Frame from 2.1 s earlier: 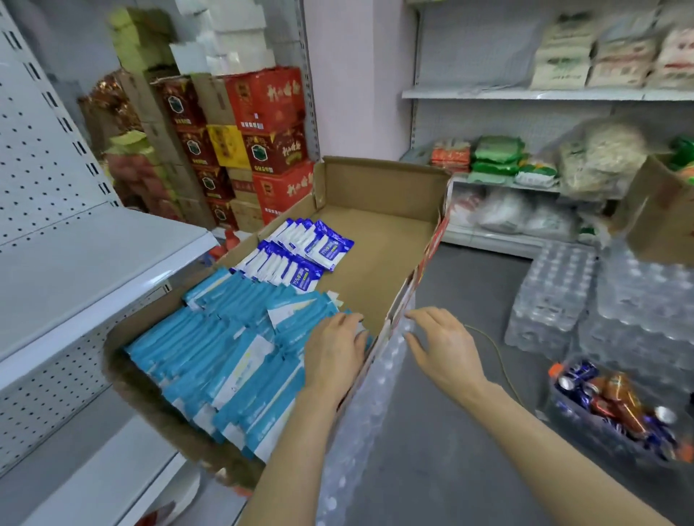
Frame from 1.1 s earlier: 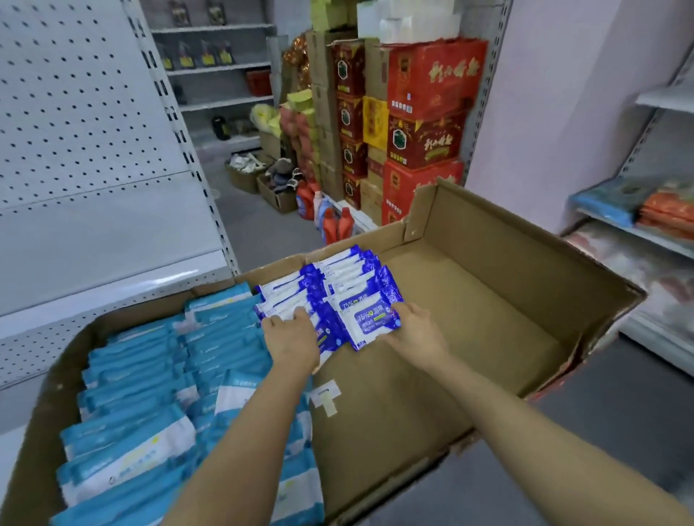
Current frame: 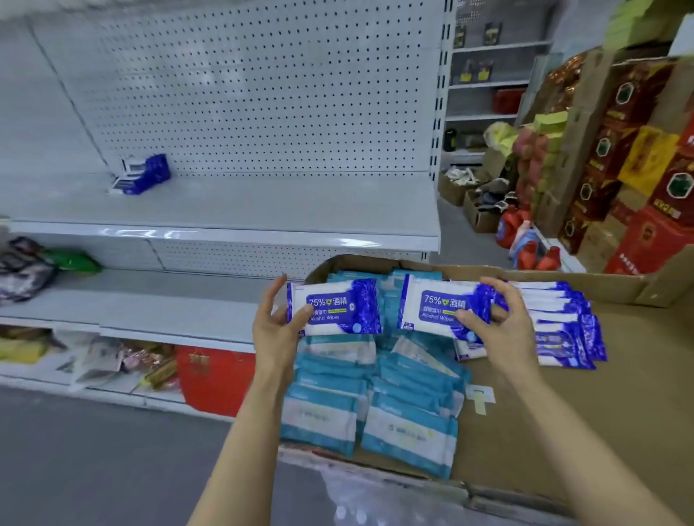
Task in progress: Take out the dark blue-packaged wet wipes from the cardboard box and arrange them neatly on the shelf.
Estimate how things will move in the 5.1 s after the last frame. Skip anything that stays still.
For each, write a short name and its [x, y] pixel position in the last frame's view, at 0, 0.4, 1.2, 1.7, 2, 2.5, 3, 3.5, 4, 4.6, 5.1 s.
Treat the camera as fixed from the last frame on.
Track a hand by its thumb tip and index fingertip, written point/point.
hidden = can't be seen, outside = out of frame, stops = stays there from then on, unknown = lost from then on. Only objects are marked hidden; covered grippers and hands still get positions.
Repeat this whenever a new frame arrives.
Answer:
dark blue wet wipes pack: [334, 307] [164, 343] [20, 280] [25, 230] [38, 211] [88, 187] [102, 181] [120, 174] [126, 166] [133, 167] hidden
dark blue wet wipes pack: [446, 307] [265, 325] [84, 263] [70, 224] [74, 209] [108, 183] [119, 186] [128, 188] [130, 179] [136, 177] [141, 178]
left hand: [312, 307]/[290, 278] [141, 346]/[118, 320] [1, 280]/outside [15, 230]/[0, 215] [31, 209]/[20, 195] [85, 185]/[78, 174] [106, 175]/[107, 172] [113, 193]/[122, 171] [120, 186]/[119, 160] [124, 187]/[124, 157] [136, 185]/[136, 159]
right hand: [458, 312]/[477, 283] [274, 327]/[293, 291] [87, 259]/[101, 233] [73, 220]/[84, 198] [77, 207]/[89, 188] [110, 182]/[121, 167] [120, 186]/[131, 173] [133, 189]/[144, 175] [136, 184]/[147, 163] [146, 186]/[155, 158] [144, 181]/[149, 157]

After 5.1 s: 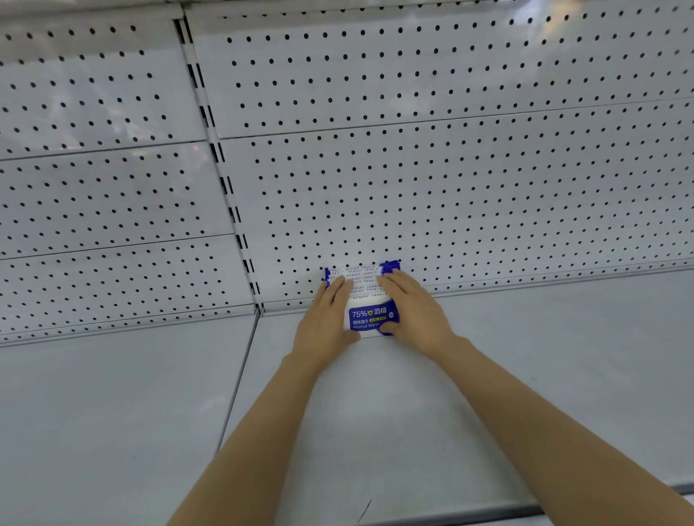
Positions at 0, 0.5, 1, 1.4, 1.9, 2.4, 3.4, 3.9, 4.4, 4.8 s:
left hand: [358, 329]/[345, 278] [357, 331]/[342, 275] [357, 340]/[345, 273] [364, 336]/[350, 291] [434, 416]/[441, 371] outside unknown
right hand: [379, 321]/[381, 272] [389, 342]/[387, 286] [389, 349]/[389, 291] [396, 333]/[408, 295] [494, 407]/[509, 374] outside unknown

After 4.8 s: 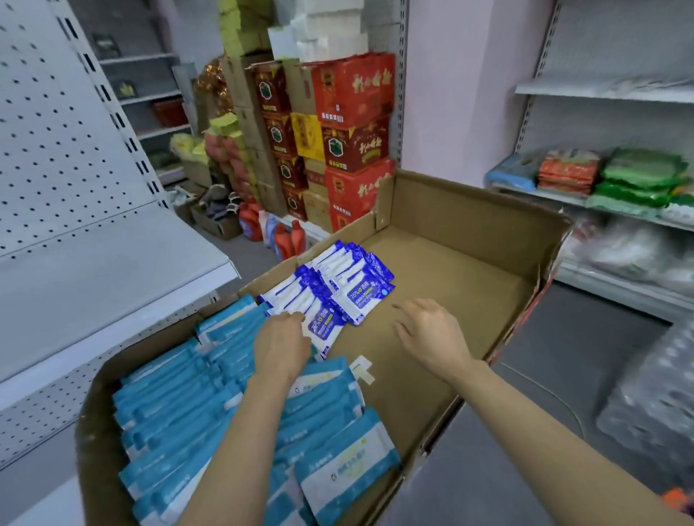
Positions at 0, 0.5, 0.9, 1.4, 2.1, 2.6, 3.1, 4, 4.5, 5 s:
dark blue wet wipes pack: [322, 325] [322, 325] [324, 321] [328, 303] [211, 423] outside hidden hidden hidden hidden
dark blue wet wipes pack: [361, 294] [360, 291] [362, 291] [380, 271] [310, 342] outside hidden hidden hidden hidden
left hand: [303, 336]/[303, 320] [300, 325]/[286, 315] [325, 329]/[293, 311] [324, 312]/[309, 307] [189, 452]/[152, 444] unknown
right hand: [402, 323]/[395, 305] [367, 295]/[378, 277] [358, 301]/[374, 272] [384, 272]/[384, 249] [319, 338]/[307, 278] outside unknown

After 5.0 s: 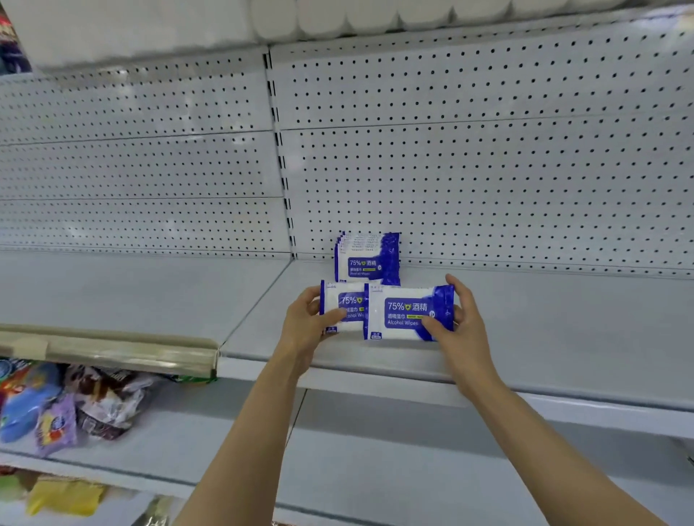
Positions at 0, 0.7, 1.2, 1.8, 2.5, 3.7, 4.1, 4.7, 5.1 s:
dark blue wet wipes pack: [354, 307] [358, 264] [366, 259] hidden hidden hidden hidden hidden hidden
dark blue wet wipes pack: [409, 312] [371, 285] [370, 275] [368, 277] [366, 276] stops
left hand: [343, 308]/[331, 291] [336, 272]/[338, 260] [352, 284]/[344, 247] [357, 292]/[342, 241] [353, 294]/[342, 242] outside outside unknown
right hand: [424, 318]/[445, 277] [379, 292]/[390, 280] [380, 282]/[392, 261] [374, 286]/[390, 268] [377, 288]/[398, 264] outside unknown

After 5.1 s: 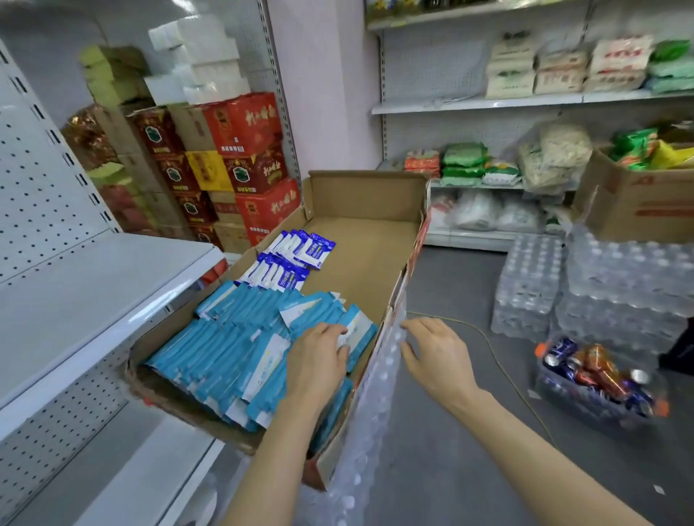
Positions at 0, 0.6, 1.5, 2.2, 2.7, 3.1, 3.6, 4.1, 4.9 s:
dark blue wet wipes pack: [293, 279] [293, 279] [289, 274] [284, 265] [271, 273] [232, 321] outside outside hidden
dark blue wet wipes pack: [314, 251] [314, 251] [318, 245] [310, 263] [295, 254] [261, 282] [186, 410] outside hidden
left hand: [347, 338]/[345, 321] [323, 288]/[316, 277] [290, 282]/[273, 278] [284, 267]/[269, 275] [271, 278]/[250, 285] [233, 334]/[186, 343] outside unknown
right hand: [405, 346]/[404, 330] [367, 281]/[360, 272] [335, 247]/[328, 243] [322, 253]/[320, 247] [311, 243]/[304, 231] [284, 263]/[271, 249] [229, 374]/[201, 352] outside unknown

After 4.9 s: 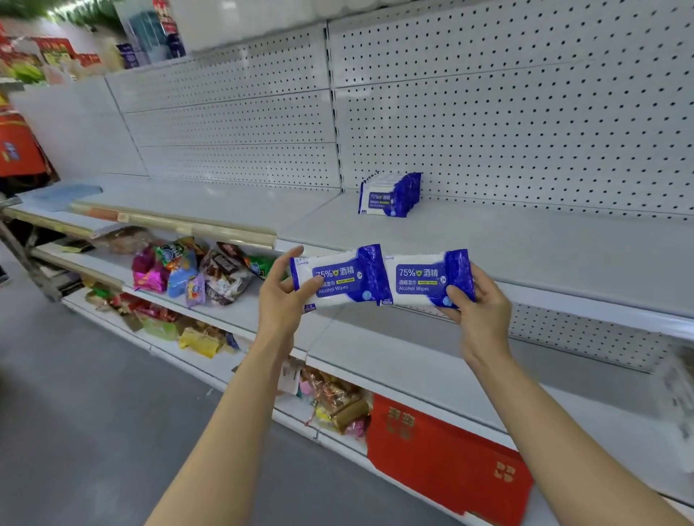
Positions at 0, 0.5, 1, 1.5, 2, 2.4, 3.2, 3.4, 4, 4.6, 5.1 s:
dark blue wet wipes pack: [339, 278] [332, 242] [347, 218] [371, 201] [379, 192] [379, 193] hidden hidden hidden hidden hidden
dark blue wet wipes pack: [424, 279] [398, 248] [406, 225] [386, 217] [381, 209] [380, 207] [382, 207] [381, 206] [373, 202] [373, 202] hidden
left hand: [319, 276]/[303, 249] [318, 241]/[305, 222] [335, 213]/[326, 201] [362, 208]/[360, 195] [369, 213]/[367, 184] [369, 216]/[365, 193] [370, 206]/[369, 196] [366, 204]/[359, 188] [371, 220]/[374, 196] [458, 303]/[476, 279] outside
right hand: [448, 288]/[460, 260] [414, 255]/[424, 231] [419, 230]/[429, 211] [398, 225]/[400, 210] [384, 218]/[401, 207] [379, 215]/[398, 205] [380, 213]/[400, 201] [381, 211]/[401, 200] [387, 224]/[401, 214] [483, 320]/[507, 310] outside

